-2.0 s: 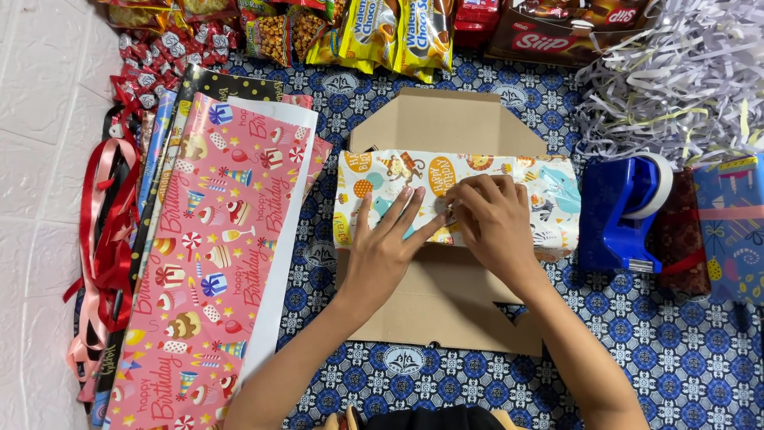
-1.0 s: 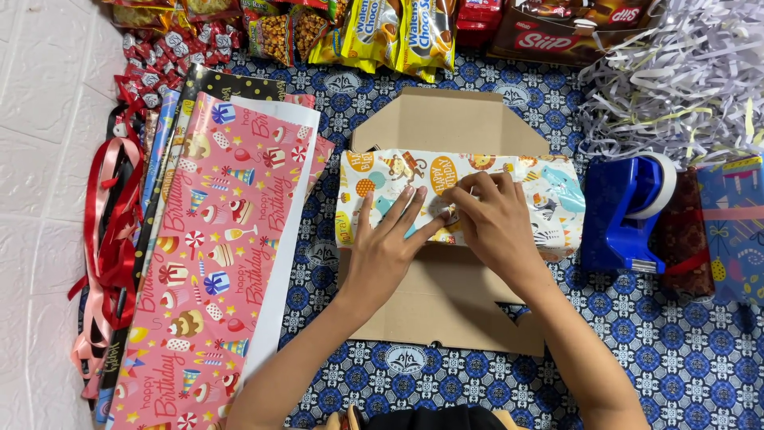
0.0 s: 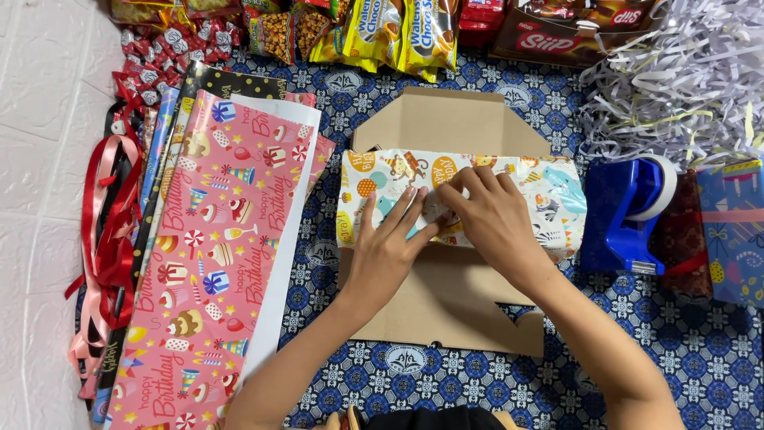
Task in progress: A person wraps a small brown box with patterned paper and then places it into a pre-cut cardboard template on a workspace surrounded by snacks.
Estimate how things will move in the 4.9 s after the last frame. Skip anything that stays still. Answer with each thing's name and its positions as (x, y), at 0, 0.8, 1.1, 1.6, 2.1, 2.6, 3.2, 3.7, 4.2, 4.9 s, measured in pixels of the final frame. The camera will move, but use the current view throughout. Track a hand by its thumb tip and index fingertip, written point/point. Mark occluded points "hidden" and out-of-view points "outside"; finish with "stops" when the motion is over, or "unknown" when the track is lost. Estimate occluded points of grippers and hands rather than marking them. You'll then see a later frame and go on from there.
left hand: (429, 237)/(437, 225) (427, 236)/(447, 217) (425, 234)/(447, 219) (428, 236)/(438, 223) (430, 238)/(448, 217) (430, 243)/(431, 217) (712, 317)/(728, 298) (459, 267)/(464, 255) (446, 297)/(455, 275) (446, 280)/(448, 254)
right hand: (458, 196)/(445, 197) (450, 203)/(453, 195) (454, 206)/(450, 198) (463, 198)/(454, 187) (455, 205)/(461, 195) (441, 199)/(431, 192) (447, 204)/(432, 194) (466, 186)/(451, 172) (561, 127)/(559, 93) (495, 247)/(471, 227)

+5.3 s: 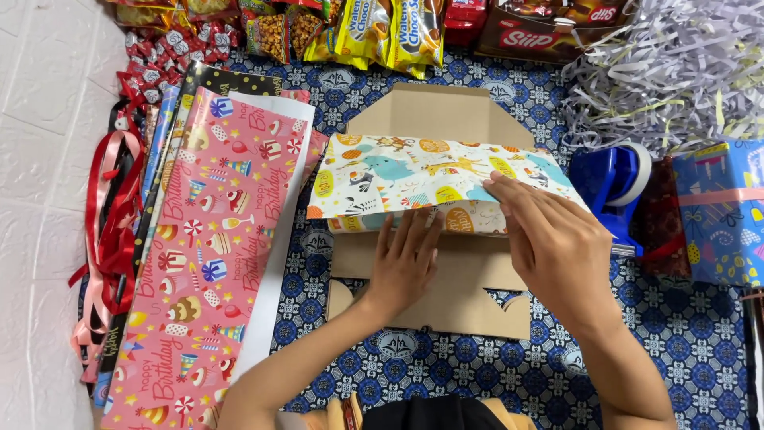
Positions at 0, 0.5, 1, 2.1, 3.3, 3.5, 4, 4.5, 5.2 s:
box wrapped in white animal-print paper: (444, 186) (440, 187) (440, 184) (443, 190) (446, 201) (449, 205) (448, 207) (447, 208) (447, 195)
left hand: (430, 249)/(442, 218) (434, 257)/(438, 233) (436, 259)/(434, 240) (440, 264)/(434, 241) (427, 251)/(437, 223) (424, 263)/(436, 229) (427, 264)/(437, 240) (427, 283)/(439, 257) (429, 251)/(448, 228)
right hand: (505, 203)/(485, 190) (464, 225)/(436, 181) (468, 232)/(422, 192) (454, 239)/(419, 200) (474, 250)/(429, 215) (482, 255)/(434, 220) (478, 253)/(437, 226) (470, 252)/(438, 224) (473, 239)/(441, 208)

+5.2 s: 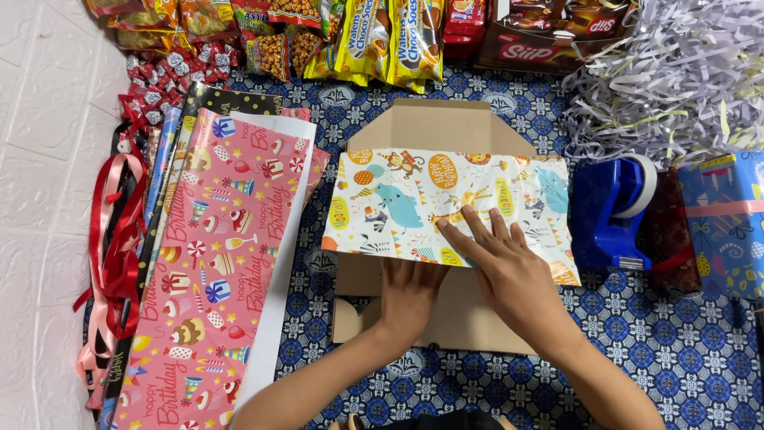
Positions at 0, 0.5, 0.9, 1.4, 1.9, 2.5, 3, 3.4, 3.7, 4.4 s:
box wrapped in white animal-print paper: (450, 210) (456, 212) (456, 211) (457, 211) (456, 211) (456, 200) (456, 197) (456, 194) (457, 192) (452, 178)
left hand: (433, 265)/(451, 243) (423, 274)/(440, 252) (415, 288)/(437, 283) (330, 213)/(321, 207) (373, 234)/(347, 243) (360, 231)/(339, 216) (414, 236)/(422, 218) (415, 230)/(420, 219) (414, 230)/(421, 218) (417, 222)/(424, 210)
right hand: (477, 256)/(444, 225) (483, 268)/(440, 230) (469, 265)/(441, 233) (465, 261)/(435, 233) (455, 268)/(436, 232) (469, 252)/(441, 228) (472, 245)/(443, 225) (476, 231)/(454, 219) (480, 231)/(470, 211) (496, 218)/(490, 190)

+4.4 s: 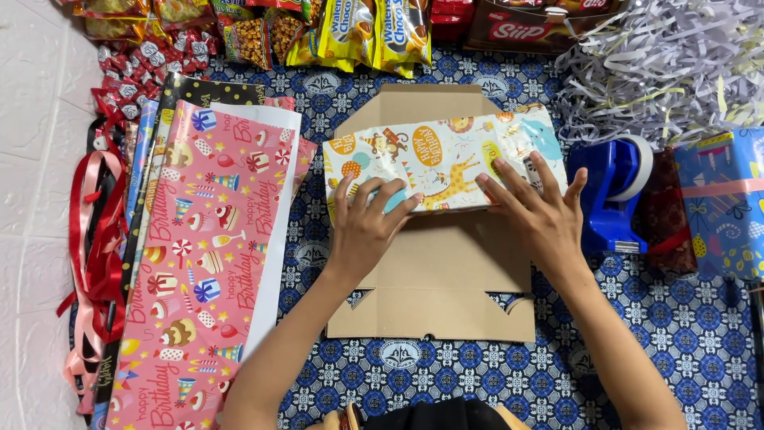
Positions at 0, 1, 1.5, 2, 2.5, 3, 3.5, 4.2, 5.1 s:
piece of clear tape: hidden (625, 218) (635, 238) (623, 254) (628, 273) (448, 242) (435, 231) (434, 217) hidden
right hand: (489, 205)/(482, 176) (634, 223)/(622, 235) (641, 253)/(637, 267) (621, 257)/(614, 268) (656, 272)/(649, 275) (451, 250)/(445, 238) (444, 235)/(449, 230) (437, 226)/(436, 223) (436, 226)/(434, 221)

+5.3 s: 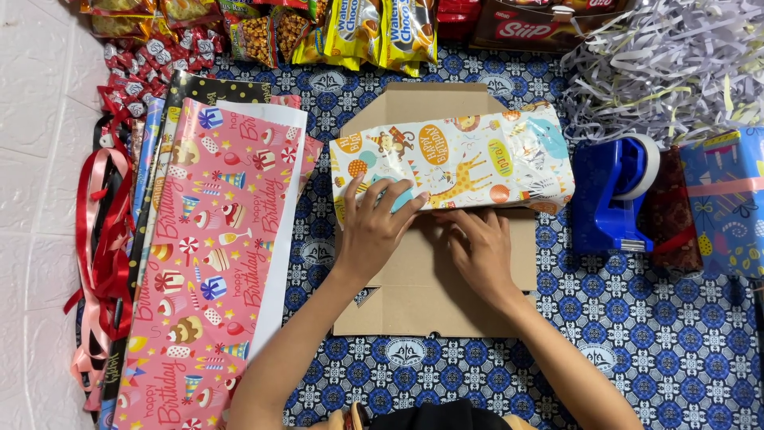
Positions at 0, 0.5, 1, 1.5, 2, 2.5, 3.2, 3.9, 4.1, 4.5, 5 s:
box wrapped in white animal-print paper: (451, 161) (451, 161) (451, 161) (452, 162) (451, 164) (452, 168) (446, 177) (435, 190) (437, 190) (436, 189) (433, 212)
left hand: (416, 213)/(421, 200) (416, 213)/(421, 200) (416, 213)/(421, 200) (416, 214)/(421, 200) (427, 217)/(425, 194) (426, 241)/(428, 233) (382, 209)/(394, 186) (408, 146)/(390, 114) (422, 149)/(401, 110) (398, 97)/(388, 73) (400, 78)/(404, 105)
right hand: (451, 233)/(440, 222) (464, 240)/(444, 220) (463, 235)/(460, 234) (450, 234)/(439, 225) (489, 190)/(464, 175) (447, 132)/(448, 119) (497, 190)/(504, 181) (478, 145)/(484, 110) (470, 141)/(479, 109) (504, 103)/(502, 80) (491, 67)/(478, 106)

